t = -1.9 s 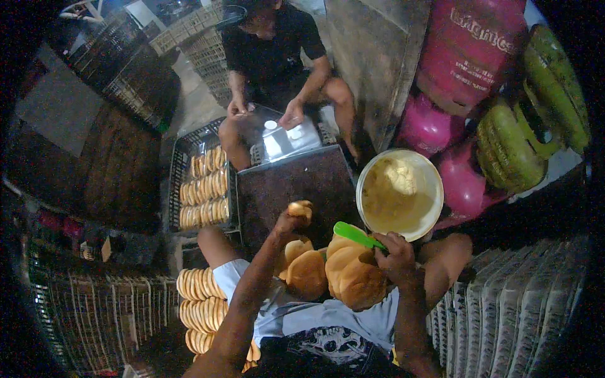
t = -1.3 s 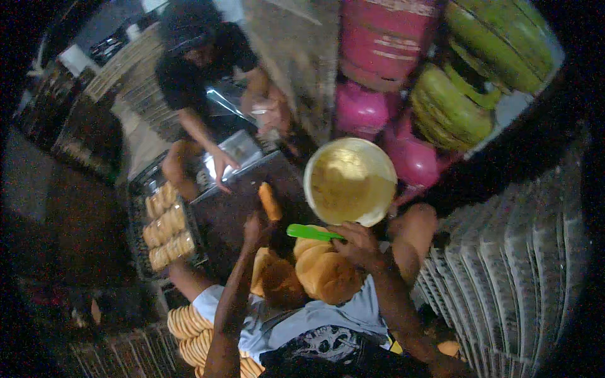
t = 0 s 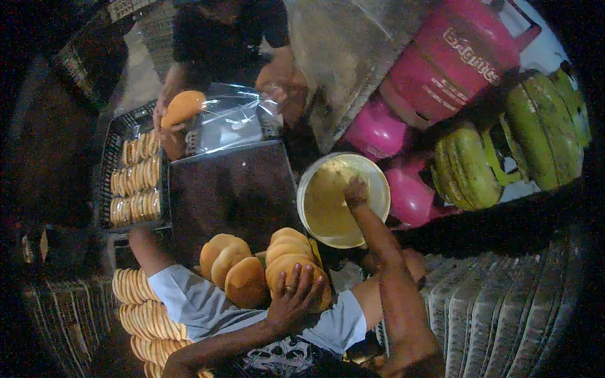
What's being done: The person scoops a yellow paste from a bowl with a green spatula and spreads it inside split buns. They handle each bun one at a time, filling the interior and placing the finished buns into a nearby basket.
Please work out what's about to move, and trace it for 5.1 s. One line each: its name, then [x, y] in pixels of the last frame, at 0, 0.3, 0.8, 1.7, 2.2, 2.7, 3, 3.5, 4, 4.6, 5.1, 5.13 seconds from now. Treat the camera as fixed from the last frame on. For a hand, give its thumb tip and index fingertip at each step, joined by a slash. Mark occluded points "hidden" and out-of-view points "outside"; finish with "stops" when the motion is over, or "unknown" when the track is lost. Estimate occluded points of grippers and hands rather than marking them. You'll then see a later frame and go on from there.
green spatula: hidden hidden [320, 229] [270, 253] [317, 227] [321, 229] [322, 229] [334, 227] [348, 208] [330, 187] [332, 182] [334, 182]
golden split bun: [302, 289] [302, 284] [220, 250] [201, 230] [236, 207] [252, 171] [98, 137] stops
golden split bun: hidden hidden [302, 290] [302, 290] [302, 290] [302, 290] [302, 290] [302, 290] [298, 282] [258, 302] [217, 279] [213, 278]
left hand: [314, 306]/[316, 276] [310, 297]/[308, 265] [238, 227]/[252, 224] [220, 214]/[236, 210] [242, 204]/[236, 194] [252, 188]/[244, 178] [259, 240]/[250, 219] [254, 301]/[243, 278] [318, 299]/[325, 278] [274, 313]/[256, 286] [155, 272]/[194, 239] [152, 266]/[195, 231]
right hand: [347, 187]/[352, 180] [339, 212]/[340, 208] [344, 240]/[334, 234] [302, 261]/[290, 243] [338, 246]/[337, 232] [336, 247]/[338, 238] [336, 247]/[339, 237] [341, 249]/[343, 251] [352, 221]/[348, 220] [320, 195]/[323, 197] [328, 185]/[328, 188] [330, 186]/[329, 188]

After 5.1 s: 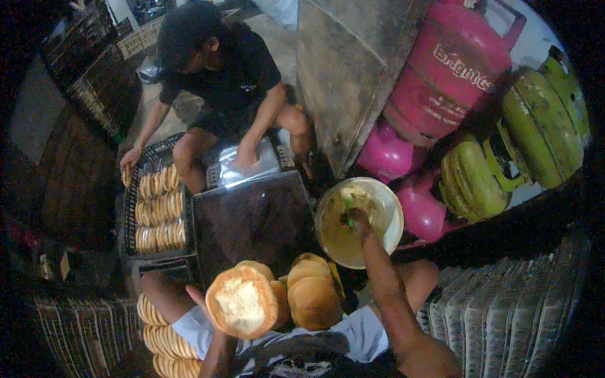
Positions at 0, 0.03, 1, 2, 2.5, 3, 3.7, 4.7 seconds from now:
green spatula: [349, 206] [350, 206] [271, 261] [334, 246] [341, 248] [384, 206] hidden [281, 253]
golden split bun: [242, 301] [239, 301] [247, 261] [265, 231] [267, 211] [277, 217] stops
golden split bun: [315, 303] [315, 303] [315, 303] [315, 303] [315, 303] [316, 299] [253, 297] [250, 266]
left hand: [184, 295]/[221, 266] [182, 290]/[222, 260] [242, 236]/[260, 241] [267, 234]/[261, 223] [278, 239]/[270, 225] [324, 314]/[327, 285] [247, 299]/[244, 284] [246, 240]/[269, 243]
right hand: [345, 209]/[345, 212] [346, 210]/[346, 212] [299, 261]/[279, 248] [355, 261]/[350, 247] [355, 262]/[355, 251] [385, 228]/[389, 219] [343, 212]/[342, 211] [306, 260]/[291, 245]

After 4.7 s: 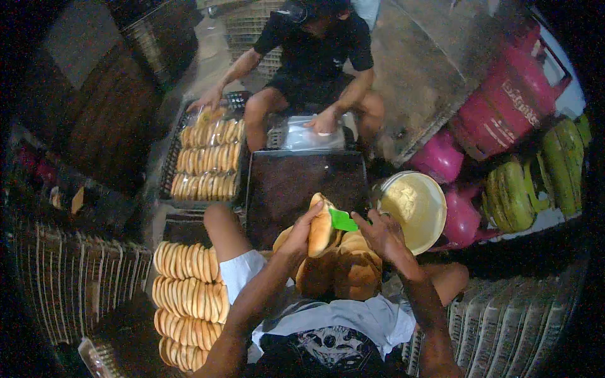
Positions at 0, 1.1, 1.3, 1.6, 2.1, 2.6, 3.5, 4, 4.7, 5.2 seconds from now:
green spatula: [344, 221] [388, 227] [392, 230] [392, 231] [422, 215] [410, 214] [385, 211] [326, 221] [360, 233] [387, 218]
golden split bun: [320, 225] [316, 197] [324, 174] [331, 174] [331, 174] [331, 174] [331, 174] hidden hidden hidden
golden split bun: [358, 277] [358, 277] [358, 277] [358, 277] [359, 282] [372, 267] [327, 226] [304, 218] [320, 202] [314, 203]
left hand: [316, 200]/[333, 210] [319, 198]/[314, 194] [316, 195]/[311, 182] [333, 253]/[343, 233] [336, 284]/[345, 266] [352, 281]/[355, 254] [306, 212]/[320, 217] [294, 200]/[311, 205] [308, 207]/[313, 205] [309, 209]/[305, 200]
right hand: [365, 233]/[356, 215] [400, 242]/[401, 234] [403, 243]/[406, 232] [401, 243]/[404, 235] [426, 231]/[427, 229] [383, 216]/[383, 214] [398, 229]/[396, 219] [351, 239]/[342, 217] [377, 252]/[376, 235] [398, 241]/[401, 224]

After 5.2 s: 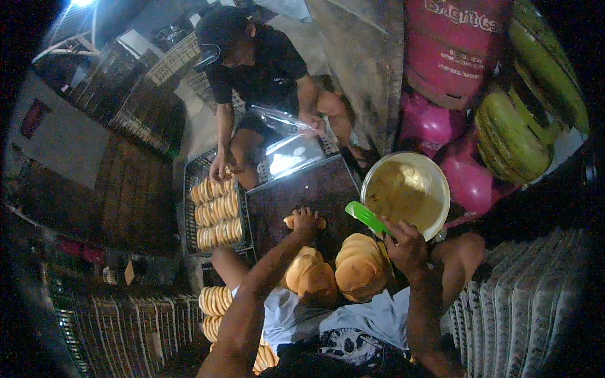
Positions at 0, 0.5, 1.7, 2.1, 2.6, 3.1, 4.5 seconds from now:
green spatula: [368, 218] [377, 224] [379, 190] [394, 203] [316, 254] [374, 214] [415, 196]
golden split bun: [304, 222] [274, 158] [274, 158] [274, 158] [274, 158] hidden hidden
golden split bun: [360, 277] [360, 277] [299, 275] [300, 243] [283, 252] [291, 219] [272, 149]
golden split bun: hidden hidden [358, 280] [358, 280] [358, 280] [358, 280] [355, 294]
left hand: [316, 225]/[310, 217] [333, 243]/[333, 233] [288, 268]/[306, 263] [287, 226]/[313, 227] [283, 228]/[302, 231] [304, 216]/[302, 208] [362, 280]/[371, 280]
right hand: [387, 238]/[386, 219] [390, 238]/[392, 228] [381, 200]/[382, 202] [407, 214]/[407, 214] [341, 250]/[325, 241] [399, 225]/[389, 212] [427, 210]/[428, 203]

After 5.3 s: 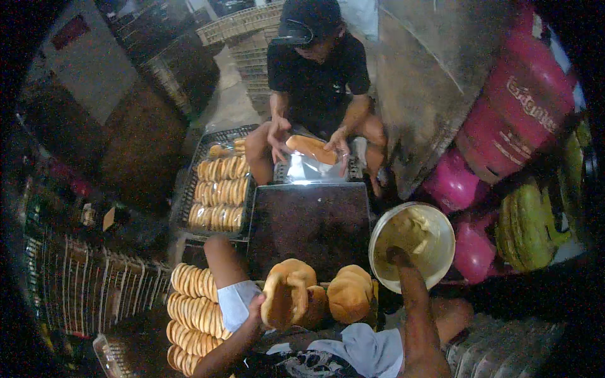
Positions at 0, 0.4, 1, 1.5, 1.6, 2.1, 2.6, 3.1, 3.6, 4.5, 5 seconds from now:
green spatula: [409, 255] [402, 259] [318, 282] [382, 258] [382, 258] [385, 257] [398, 262] [421, 225] [393, 241] [316, 277] [381, 255]
golden split bun: [285, 297] [319, 272] [297, 265] [306, 238] [311, 237] [349, 214] stops
golden split bun: [305, 306] [305, 306] [305, 306] [305, 306] [305, 306] [305, 306] [306, 306] [301, 317] [270, 306] [295, 263] [303, 225]
left hand: [267, 289]/[283, 287] [311, 252]/[331, 261] [293, 243]/[308, 250] [316, 241]/[311, 232] [323, 241]/[321, 235] [327, 248]/[330, 237] [314, 334]/[322, 324] [301, 297]/[311, 304] [269, 290]/[280, 298] [294, 241]/[308, 247] [310, 232]/[302, 217]
right hand: [393, 261]/[399, 254] [414, 272]/[413, 263] [348, 288]/[333, 274] [399, 274]/[399, 262] [398, 275]/[398, 263] [399, 273]/[404, 261] [403, 275]/[406, 268] [422, 239]/[423, 238] [397, 247]/[398, 245] [343, 284]/[330, 271] [399, 276]/[400, 262]

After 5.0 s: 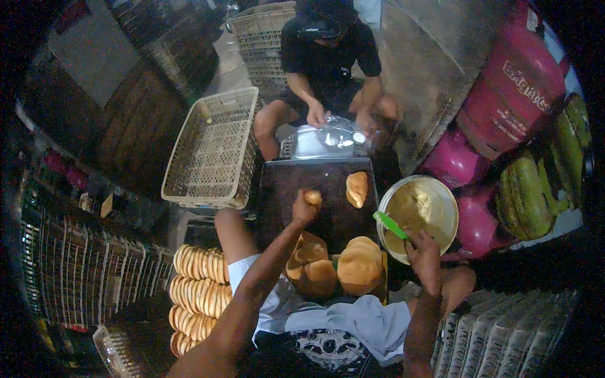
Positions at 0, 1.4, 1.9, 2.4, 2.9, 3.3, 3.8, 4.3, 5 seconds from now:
green spatula: [390, 225] [416, 212] [398, 222] [372, 237] [356, 242] [390, 231] [402, 237] [420, 216] [406, 232]
golden split bun: [311, 199] [229, 183] stops
golden split bun: [360, 270] [358, 297] [349, 244] [328, 225] [290, 222] [318, 218] [376, 169] stops
golden split bun: hidden [363, 271] [363, 271] [363, 271] [363, 271] [363, 271] [363, 271] [370, 297] [328, 243]
left hand: [317, 206]/[310, 192] [360, 317]/[370, 301] [309, 241]/[333, 249] [318, 217]/[349, 223] [307, 210]/[321, 213] [322, 216]/[322, 207] [347, 220]/[341, 198] [358, 310]/[367, 283] [298, 230]/[315, 232]
right hand: [408, 245]/[409, 231] [424, 222]/[428, 222] [403, 231]/[403, 229] [392, 246]/[385, 237] [384, 250]/[377, 237] [407, 247]/[407, 236] [417, 252]/[420, 241] [427, 224]/[427, 220] [414, 235]/[412, 231]

